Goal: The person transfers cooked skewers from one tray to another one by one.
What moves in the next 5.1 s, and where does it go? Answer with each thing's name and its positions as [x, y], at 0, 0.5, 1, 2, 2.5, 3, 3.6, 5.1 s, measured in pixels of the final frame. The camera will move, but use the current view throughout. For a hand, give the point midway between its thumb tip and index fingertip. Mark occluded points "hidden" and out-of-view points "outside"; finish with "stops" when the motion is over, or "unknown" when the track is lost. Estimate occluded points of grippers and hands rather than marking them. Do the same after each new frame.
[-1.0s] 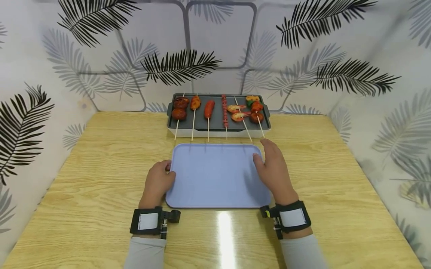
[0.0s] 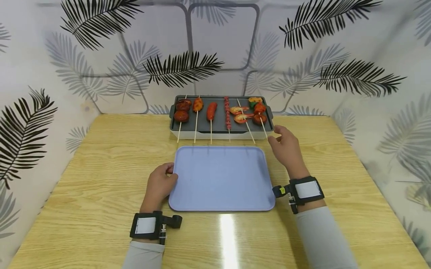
mixed vegetable skewer: [260, 110] [260, 110] [261, 110] [260, 108] [259, 109] [264, 109] [270, 113] [271, 131]
right hand: [269, 131] [267, 127] [263, 129] [262, 132] [261, 134] [263, 136] [265, 142] [265, 162]

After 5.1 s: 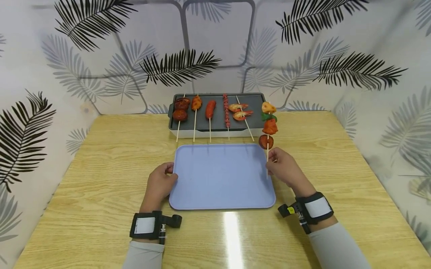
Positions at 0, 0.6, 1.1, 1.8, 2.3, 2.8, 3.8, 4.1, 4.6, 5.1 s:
mixed vegetable skewer: [270, 128] [268, 139] [264, 150] [259, 159] [256, 162] stops
right hand: [265, 159] [265, 171] [264, 181] [262, 189] [260, 191] [259, 185] [254, 162] [256, 150] [253, 136] [250, 130]

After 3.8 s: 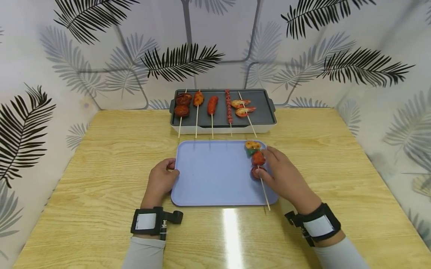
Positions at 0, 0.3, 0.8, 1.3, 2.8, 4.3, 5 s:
right hand: [257, 159] [259, 147] [255, 133] [253, 127] [248, 122] [252, 124] [250, 128]

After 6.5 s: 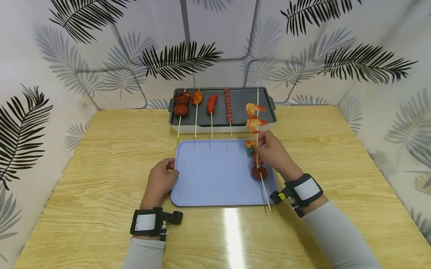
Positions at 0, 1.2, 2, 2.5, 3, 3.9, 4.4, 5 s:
shrimp skewer: [257, 124] [251, 145] [246, 155] [243, 159] [243, 161] [240, 166] stops
right hand: [255, 144] [253, 163] [251, 172] [247, 176] [248, 176] [245, 181] [246, 175] [244, 164]

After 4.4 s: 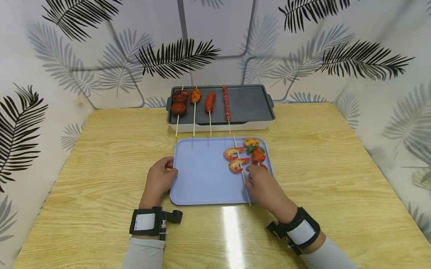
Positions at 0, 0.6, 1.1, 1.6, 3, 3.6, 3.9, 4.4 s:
right hand: [245, 173] [243, 162] [242, 153] [245, 142] [234, 128] [231, 126] stops

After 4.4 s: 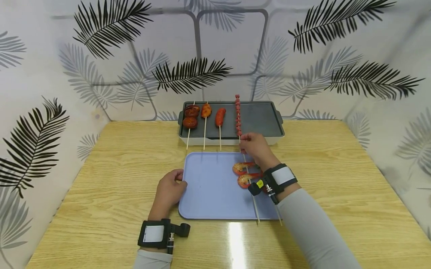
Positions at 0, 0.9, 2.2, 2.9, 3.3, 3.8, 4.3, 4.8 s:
thin skewer of red meat cubes: [239, 122] [239, 117] [247, 128] [244, 139] [244, 141] [242, 145] [244, 154] [241, 165]
right hand: [239, 141] [241, 143] [248, 155] [247, 165] [247, 169] [247, 174] [251, 181] [248, 188]

